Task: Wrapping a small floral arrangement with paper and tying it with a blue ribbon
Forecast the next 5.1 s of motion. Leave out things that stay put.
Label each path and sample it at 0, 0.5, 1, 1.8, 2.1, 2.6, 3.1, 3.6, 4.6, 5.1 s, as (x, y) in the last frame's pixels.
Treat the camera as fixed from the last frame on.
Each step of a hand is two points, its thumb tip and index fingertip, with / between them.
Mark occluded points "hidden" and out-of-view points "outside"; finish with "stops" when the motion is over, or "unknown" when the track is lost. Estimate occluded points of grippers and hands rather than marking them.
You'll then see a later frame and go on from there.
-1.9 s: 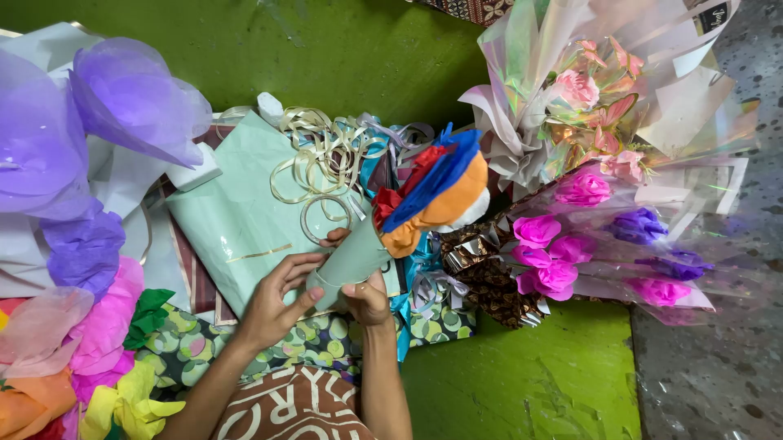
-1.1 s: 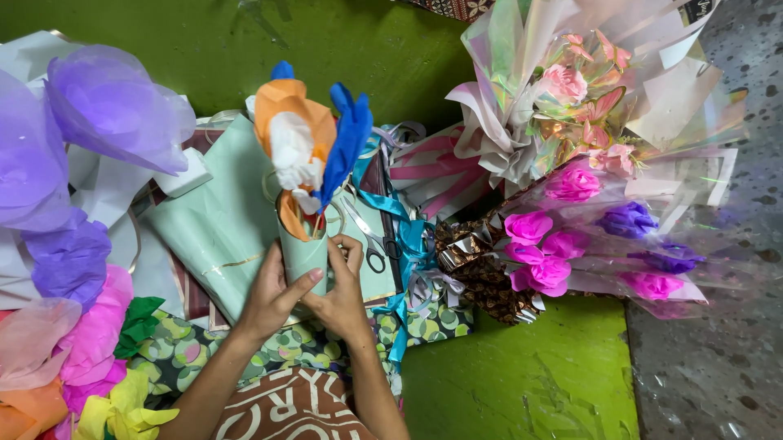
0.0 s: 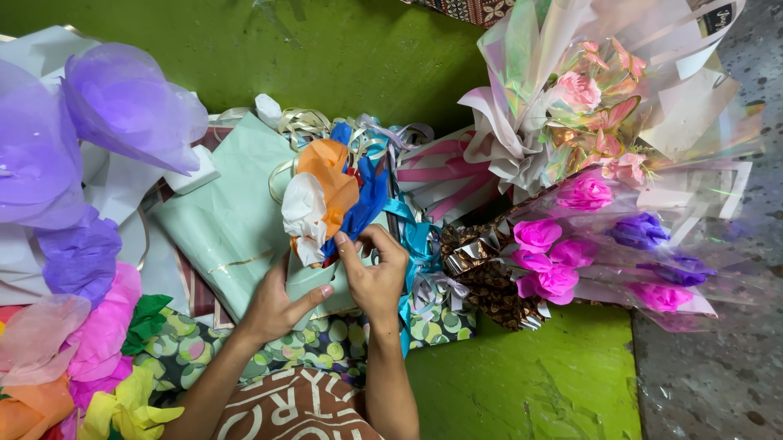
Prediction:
small bouquet in mint paper wrap: (321, 232) (311, 226) (297, 215) (305, 207) (297, 207) (310, 209) (331, 210) (334, 210) (316, 217) (314, 215)
blue satin ribbon: (414, 235) (414, 235) (414, 235) (427, 246) (388, 220) (345, 279) (348, 280) (342, 278) (344, 272) (342, 282)
left hand: (331, 287)/(317, 247) (333, 281)/(318, 260) (324, 251)/(302, 237) (318, 264)/(277, 216) (314, 266)/(269, 223) (323, 281)/(280, 228) (283, 264)/(279, 257) (303, 255)/(305, 241) (308, 262)/(288, 259) (304, 264)/(239, 241)
right hand: (337, 231)/(344, 238) (348, 238)/(357, 232) (314, 287)/(321, 271) (390, 212)/(393, 206) (394, 209)/(379, 214) (343, 254)/(320, 259) (316, 285)/(318, 261) (319, 284)/(325, 268) (362, 287)/(369, 274) (375, 307)/(397, 290)

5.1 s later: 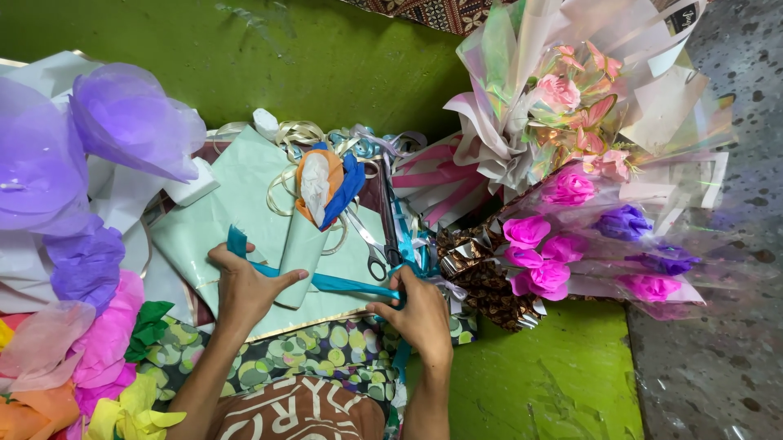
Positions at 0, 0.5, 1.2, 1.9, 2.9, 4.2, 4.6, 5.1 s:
blue satin ribbon: (336, 284) (341, 279) (365, 305) (339, 278) (350, 291) (371, 276) (378, 286) (371, 271)
left hand: (302, 271)/(238, 250) (299, 269)/(246, 256) (299, 270)/(242, 254) (240, 253)/(247, 246) (337, 300)/(350, 296) (310, 270)/(293, 270) (280, 229)/(293, 255) (266, 231)/(284, 262)
right hand: (371, 310)/(393, 293) (396, 275)/(419, 289) (437, 344)/(440, 352) (412, 296)/(420, 303) (395, 274)/(393, 271) (433, 274)/(468, 259) (431, 269)/(457, 225) (442, 259)/(437, 222)

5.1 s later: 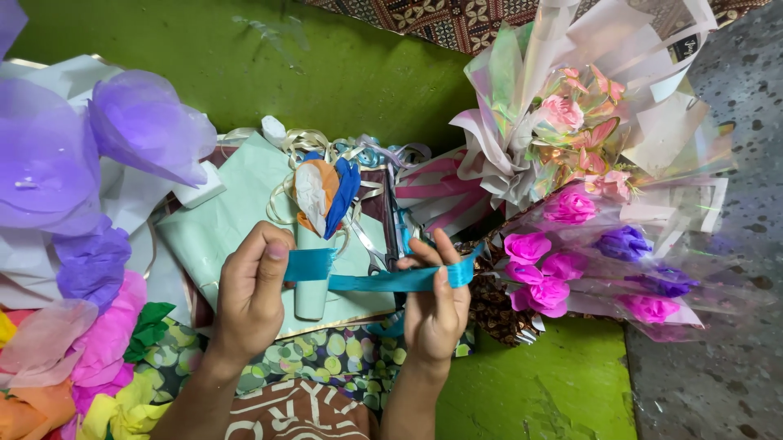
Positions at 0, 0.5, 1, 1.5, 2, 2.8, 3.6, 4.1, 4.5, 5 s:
blue satin ribbon: (373, 282) (352, 292) (340, 278) (341, 282) (338, 285) (331, 292) (310, 286) (313, 286) (317, 283) (319, 279)
left hand: (272, 239)/(288, 270) (302, 259)/(304, 276) (331, 269)/(319, 272) (328, 273)/(321, 277) (332, 276)/(325, 281) (327, 286)/(314, 287) (269, 265)/(241, 225) (290, 280)/(299, 249) (292, 276)/(295, 253) (296, 285)/(303, 256)
right hand: (443, 273)/(440, 235) (432, 271)/(408, 292) (338, 296)/(332, 274) (366, 264)/(350, 258) (339, 292)/(344, 262) (342, 306)/(345, 301) (384, 273)/(397, 252) (330, 291)/(331, 264) (342, 292)/(337, 284) (344, 284)/(337, 281)

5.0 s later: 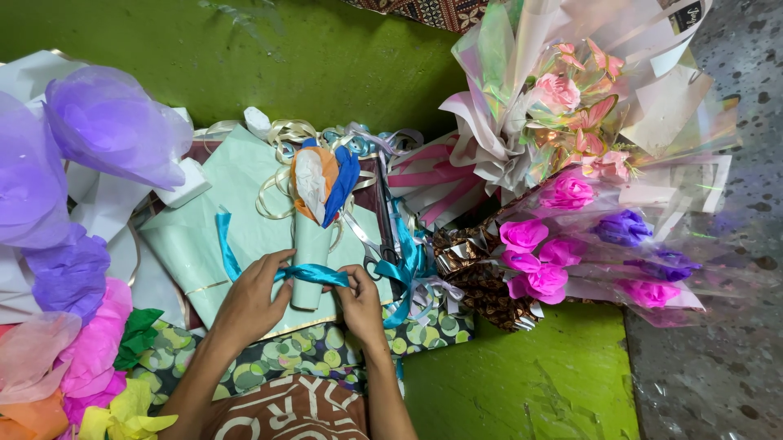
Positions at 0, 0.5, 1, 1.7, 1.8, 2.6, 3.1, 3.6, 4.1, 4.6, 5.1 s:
small bouquet in mint paper wrap: (314, 222) (314, 222) (314, 222) (314, 222) (314, 222) (314, 222) (314, 222) (314, 222) (294, 237) (293, 242) (302, 237)
blue satin ribbon: (313, 274) (314, 276) (314, 273) (312, 269) (313, 265) (319, 262) (315, 263) (313, 267) (305, 300) (299, 306) (306, 303)
left hand: (290, 281)/(295, 251) (308, 300)/(298, 252) (303, 288)/(298, 256) (270, 267)/(265, 264) (264, 265)/(256, 264) (305, 267)/(304, 263) (301, 267)/(295, 264) (302, 267)/(283, 286) (292, 286)/(267, 320) (285, 288)/(262, 322) (293, 303)/(287, 292)
right hand: (338, 278)/(332, 276) (336, 274)/(328, 268) (343, 274)/(331, 263) (359, 274)/(348, 265) (364, 272)/(352, 266) (335, 266)/(334, 251) (334, 265)/(333, 272) (338, 262)/(337, 274) (318, 288)/(342, 313) (305, 303)/(336, 316) (320, 290)/(333, 277)

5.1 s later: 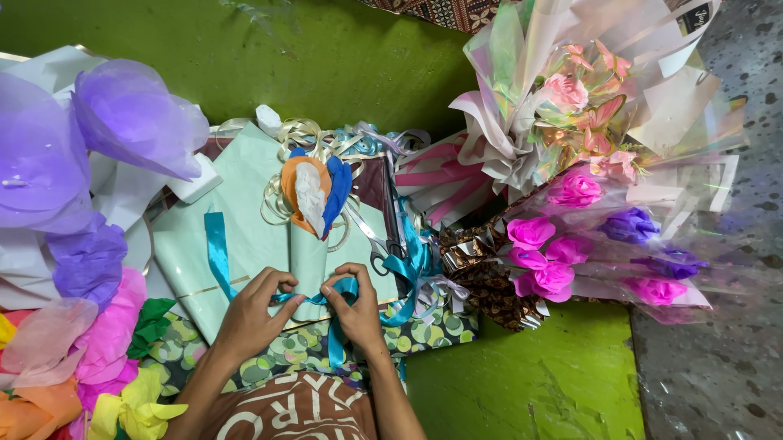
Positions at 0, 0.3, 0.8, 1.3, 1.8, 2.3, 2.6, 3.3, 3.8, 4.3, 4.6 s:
small bouquet in mint paper wrap: (310, 236) (310, 236) (310, 236) (312, 221) (313, 222) (315, 220) (318, 219) (320, 209) (327, 207) stops
blue satin ribbon: (313, 297) (312, 295) (311, 289) (310, 281) (305, 279) (310, 280) (312, 279) (318, 265) (326, 264) (330, 265) (332, 262)
left hand: (301, 296)/(295, 286) (302, 299)/(301, 282) (298, 288)/(303, 282) (300, 282)/(299, 280) (293, 283)/(303, 265) (291, 286)/(305, 263) (291, 282)/(305, 265) (295, 274)/(296, 264) (307, 271)/(305, 267) (314, 276)/(313, 258) (316, 273)/(314, 255)
right hand: (328, 284)/(340, 272) (315, 306)/(321, 282) (316, 289)/(315, 281) (319, 279)/(319, 279) (320, 279)/(319, 273) (326, 285)/(321, 268) (334, 281)/(324, 272) (334, 276)/(335, 269) (346, 281)/(348, 258) (328, 288)/(353, 258) (329, 289)/(343, 271)

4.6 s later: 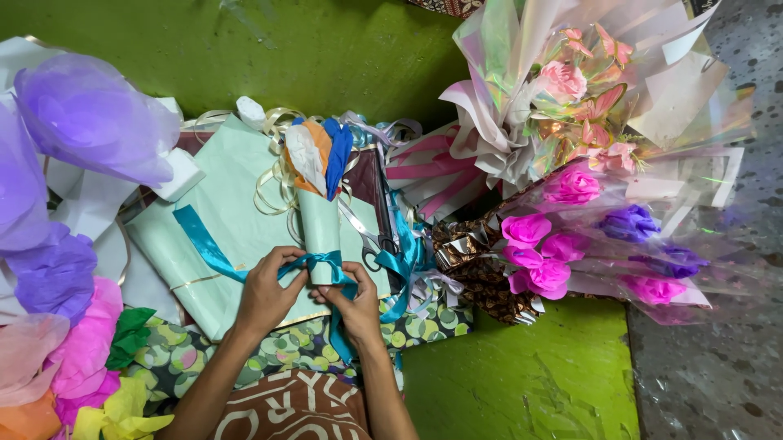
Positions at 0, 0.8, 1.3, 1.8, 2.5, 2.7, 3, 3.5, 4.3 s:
small bouquet in mint paper wrap: (319, 199) (320, 209) (313, 210) (304, 217) stops
blue satin ribbon: (322, 259) (321, 268) (314, 270) (309, 272) (304, 272) (303, 271) (301, 274) (305, 275) (310, 268)
left hand: (306, 271)/(302, 253) (303, 268)/(295, 253) (287, 279)/(288, 252) (320, 269)/(271, 231) (290, 269)/(278, 274) (286, 269)/(274, 274) (283, 270)/(271, 278) (290, 280)/(289, 274) (297, 273)/(294, 272)
right hand: (319, 288)/(333, 268) (320, 294)/(341, 280) (316, 293)/(334, 279) (315, 299)/(333, 290) (330, 277)/(333, 284) (336, 274)/(343, 290) (329, 283)/(346, 293) (302, 282)/(304, 253) (318, 272)/(326, 268)

